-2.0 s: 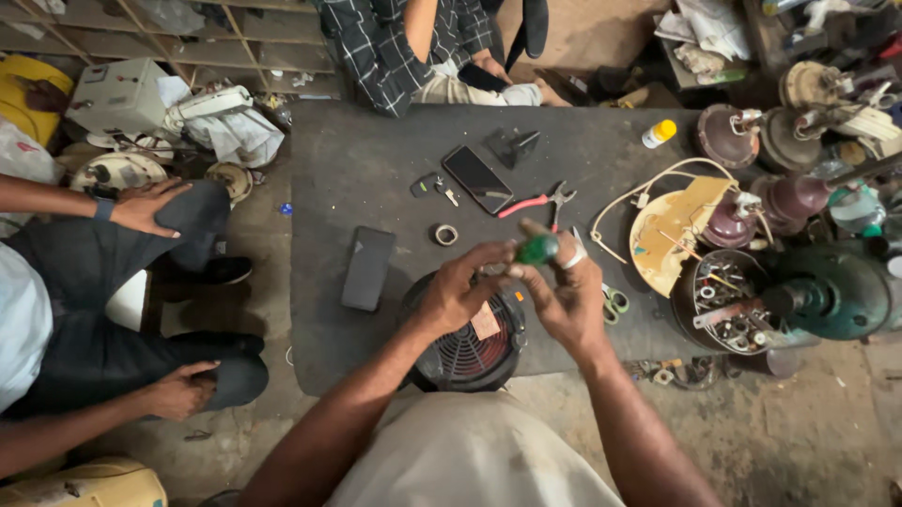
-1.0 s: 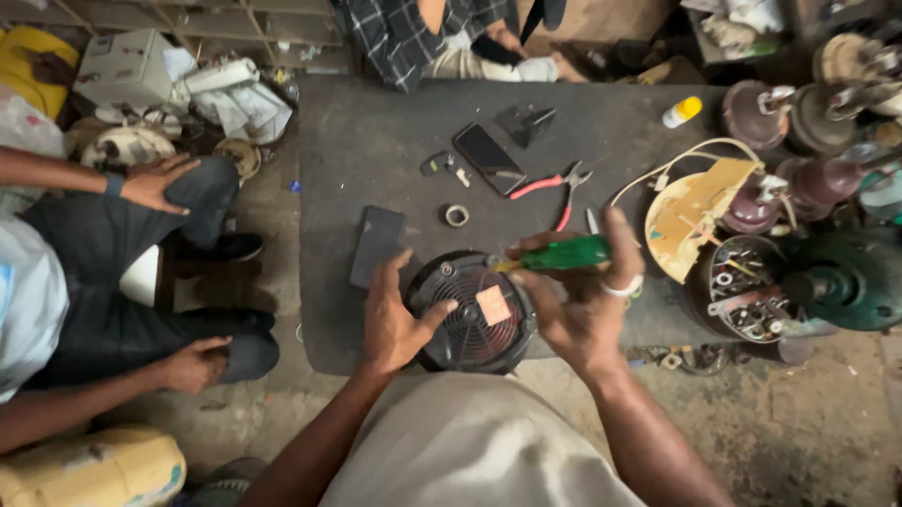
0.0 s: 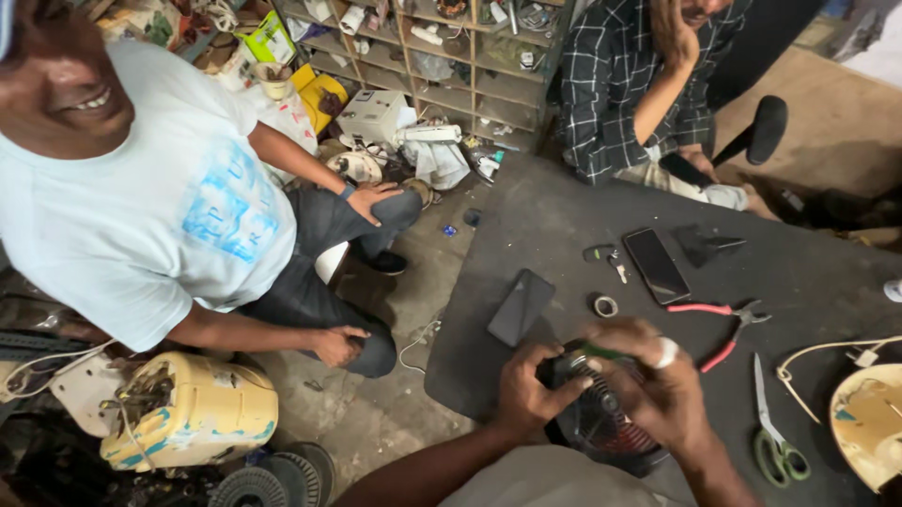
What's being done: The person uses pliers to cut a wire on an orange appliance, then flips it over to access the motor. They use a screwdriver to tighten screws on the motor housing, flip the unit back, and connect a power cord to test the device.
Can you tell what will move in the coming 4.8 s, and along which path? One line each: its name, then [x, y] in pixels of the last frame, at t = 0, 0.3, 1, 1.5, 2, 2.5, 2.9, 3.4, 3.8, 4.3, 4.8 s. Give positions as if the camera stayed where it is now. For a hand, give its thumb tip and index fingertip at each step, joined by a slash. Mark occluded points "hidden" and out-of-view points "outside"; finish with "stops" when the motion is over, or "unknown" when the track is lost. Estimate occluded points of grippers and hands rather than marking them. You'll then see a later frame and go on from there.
green-handled screwdriver: [598, 349] [589, 340] [606, 347] [579, 338] [554, 329] [533, 322] [563, 316] [570, 327] [696, 407] [664, 485] [644, 484]
round black appliance with vent grille: [609, 411] [606, 411] [605, 418] [568, 398] [576, 394] [583, 390] [597, 413] [606, 421] [615, 419] [622, 415] [623, 414]
left hand: [587, 381]/[560, 354] [590, 383]/[562, 359] [586, 379]/[568, 346] [527, 345]/[516, 346] unknown
right hand: [593, 365]/[597, 339] [584, 353]/[587, 322] [596, 356]/[595, 345] [550, 356]/[557, 317] [532, 302]/[534, 270] [534, 357]/[548, 303] [557, 348]/[567, 314] [567, 353]/[566, 303] [659, 419]/[737, 364] [634, 495]/[701, 465] [591, 490]/[618, 462]

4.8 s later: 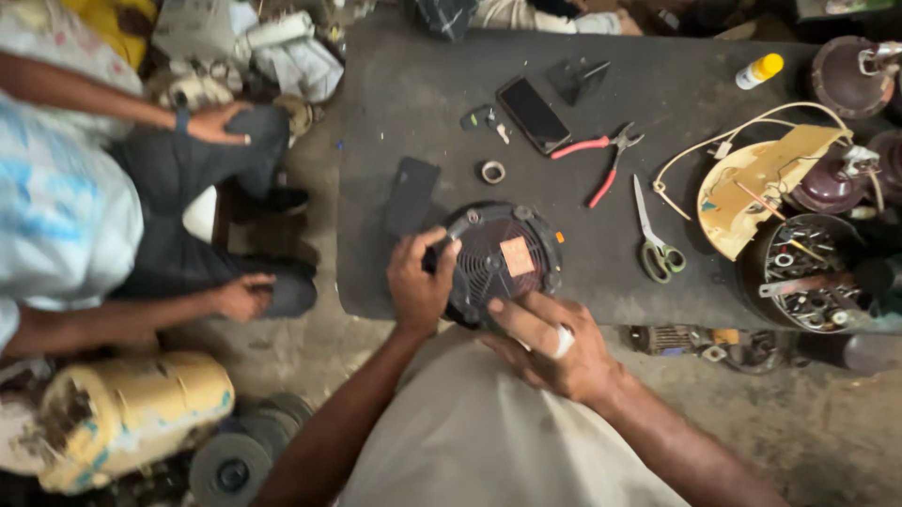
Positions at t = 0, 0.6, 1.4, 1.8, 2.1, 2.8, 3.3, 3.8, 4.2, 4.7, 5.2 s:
green-handled screwdriver: [517, 322] [491, 330] [498, 349] [494, 352] [496, 357] [486, 369] [629, 384] [631, 269] [631, 256] stops
left hand: [456, 244]/[441, 235] [430, 211]/[415, 200] [429, 218]/[390, 177] [436, 214]/[399, 176] [434, 211]/[401, 176] [479, 235]/[477, 208] [478, 236]/[475, 206] [543, 311]/[568, 264] [537, 311]/[566, 263] stops
right hand: [484, 343]/[493, 311] [476, 375]/[480, 342] [473, 378]/[479, 359] [466, 387]/[471, 363] [478, 388]/[476, 361] [487, 396]/[462, 366] [585, 395]/[668, 383] [608, 282]/[670, 241] [606, 269]/[660, 219] [598, 269]/[651, 223] [598, 256]/[655, 217]

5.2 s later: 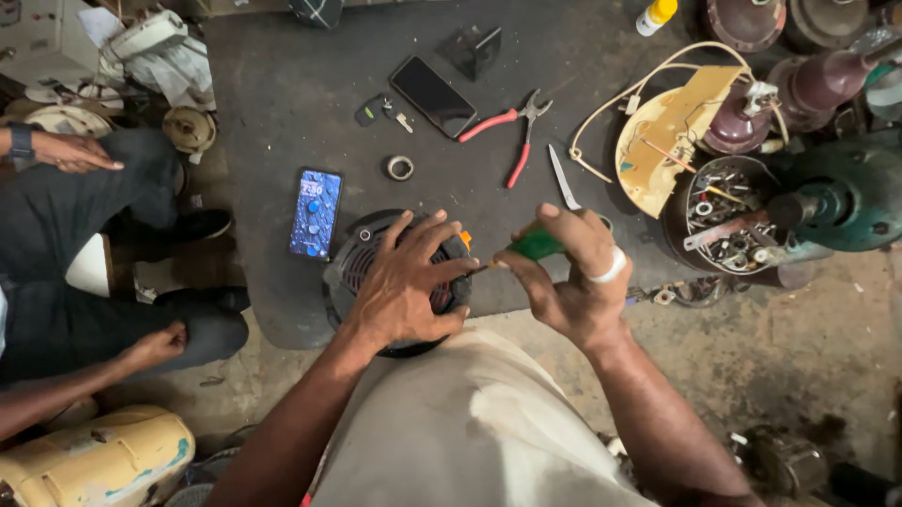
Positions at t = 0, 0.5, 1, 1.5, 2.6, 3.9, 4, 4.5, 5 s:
green-handled screwdriver: [528, 248] [536, 252] [557, 249] [609, 282] [606, 290] [583, 289] [581, 292] [573, 296] [566, 285]
left hand: [462, 313]/[475, 264] [461, 312]/[470, 265] [462, 278]/[463, 267] [469, 280]/[461, 280] [468, 296]/[485, 285] [463, 297]/[479, 285] stops
right hand: [501, 256]/[543, 212] [512, 261]/[560, 216] [538, 261]/[604, 213] [597, 288]/[686, 259] [603, 298]/[689, 267] [577, 303]/[659, 275] [576, 305]/[659, 277] [562, 302]/[629, 276] [555, 299]/[637, 262]

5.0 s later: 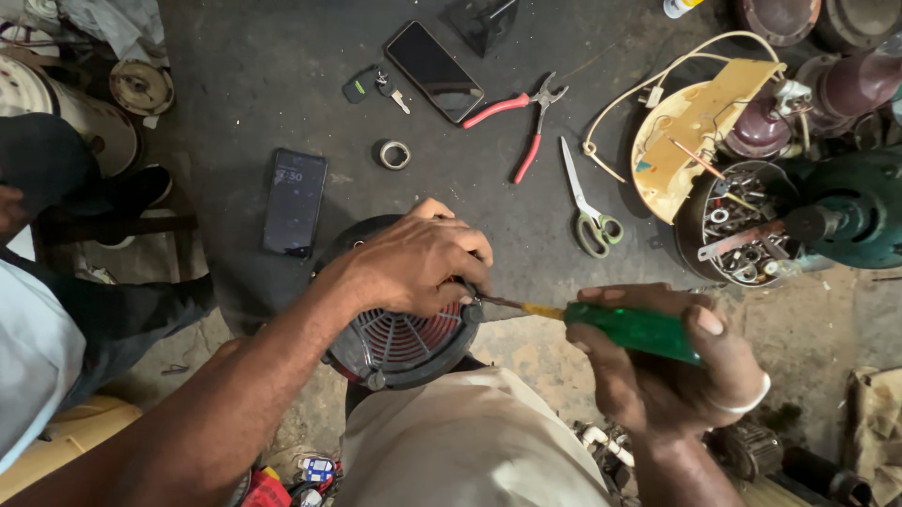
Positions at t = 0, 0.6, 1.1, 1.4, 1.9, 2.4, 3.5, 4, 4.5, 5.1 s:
green-handled screwdriver: [606, 323] [628, 341] [625, 345] [593, 324] [593, 313] [584, 314] [536, 312] [556, 307] [549, 309] [544, 313]
left hand: [461, 304]/[479, 299] [461, 299]/[474, 304] [456, 301]/[487, 296] [453, 301]/[479, 300] [455, 300]/[480, 296] [458, 297]/[480, 297] [377, 271]/[354, 223] [368, 266]/[349, 225] stops
right hand: [586, 333]/[708, 310] [604, 358]/[725, 338] [603, 363]/[725, 342] [566, 333]/[673, 311] [560, 310]/[672, 291] [549, 307]/[644, 291] [529, 328]/[558, 290] [534, 306]/[590, 257] [525, 319]/[582, 272] [532, 307]/[589, 267]

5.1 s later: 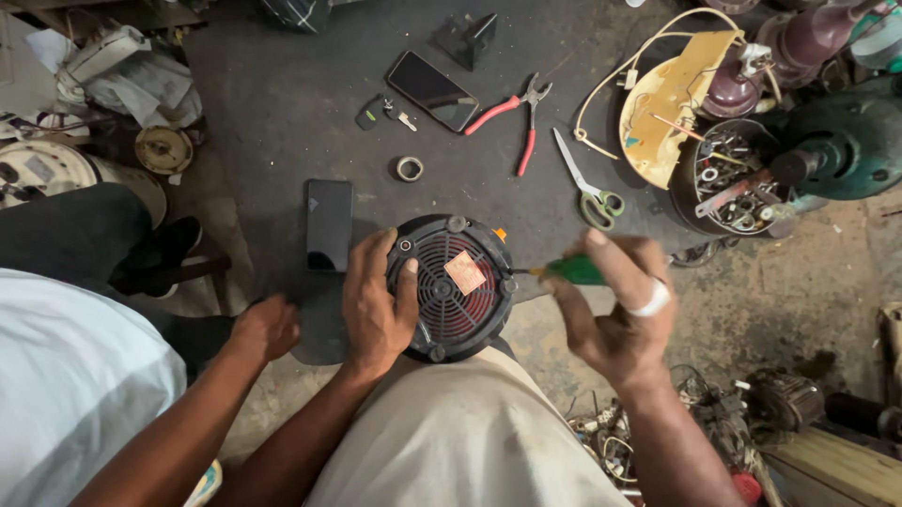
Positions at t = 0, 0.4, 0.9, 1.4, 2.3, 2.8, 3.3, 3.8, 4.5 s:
green-handled screwdriver: [567, 270] [574, 268] [571, 266] [564, 273] [531, 281] [542, 279] [529, 278] [566, 196] [507, 186]
left hand: [409, 263]/[391, 231] [409, 261]/[391, 229] [409, 261]/[391, 230] [406, 261]/[387, 232] [390, 256]/[384, 229] stops
right hand: [556, 270]/[596, 226] [558, 275]/[587, 227] [555, 270]/[595, 225] [542, 276]/[568, 241] [542, 302]/[535, 282] [546, 293]/[550, 276] [552, 312]/[538, 284] [559, 205]/[614, 145] [496, 200]/[507, 137]

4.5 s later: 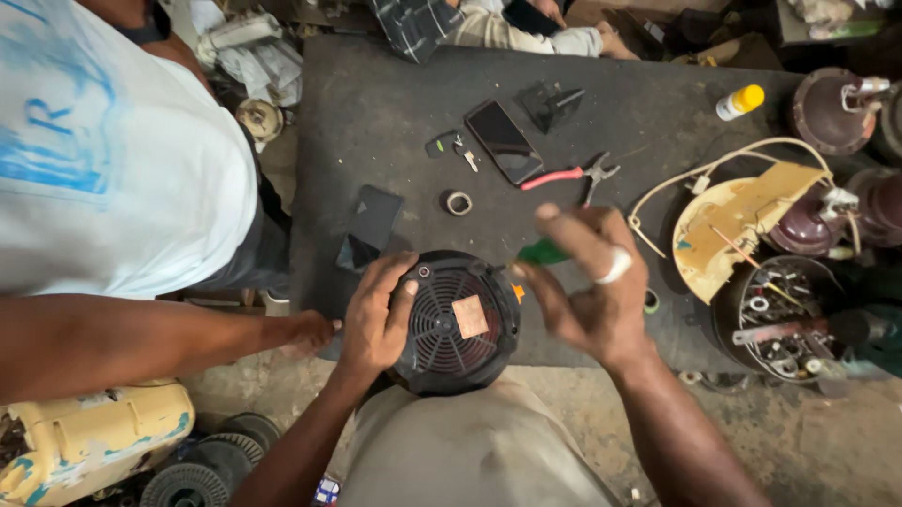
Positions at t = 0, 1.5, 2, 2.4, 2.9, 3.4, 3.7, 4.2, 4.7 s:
green-handled screwdriver: [537, 255] [545, 265] [527, 246] [533, 230] [523, 224] [550, 218] [552, 229] [527, 247] [658, 313]
round black appliance with vent grille: [448, 321] [448, 324] [448, 324] [448, 324] [448, 324] [456, 301] [454, 302] [456, 308] [459, 310]
left hand: [413, 282]/[409, 253] [382, 250]/[364, 212] [373, 248]/[346, 201] [324, 337]/[413, 265] [435, 258]/[247, 345] [495, 303]/[467, 238] [495, 304]/[470, 243] [495, 311]/[473, 251] [487, 318]/[463, 243]
right hand: [524, 264]/[549, 211] [536, 278]/[559, 221] [517, 264]/[526, 206] [518, 241]/[538, 178] [515, 241]/[518, 170] [535, 231]/[556, 176] [537, 243]/[556, 183] [523, 261]/[538, 211] [622, 319]/[730, 298]

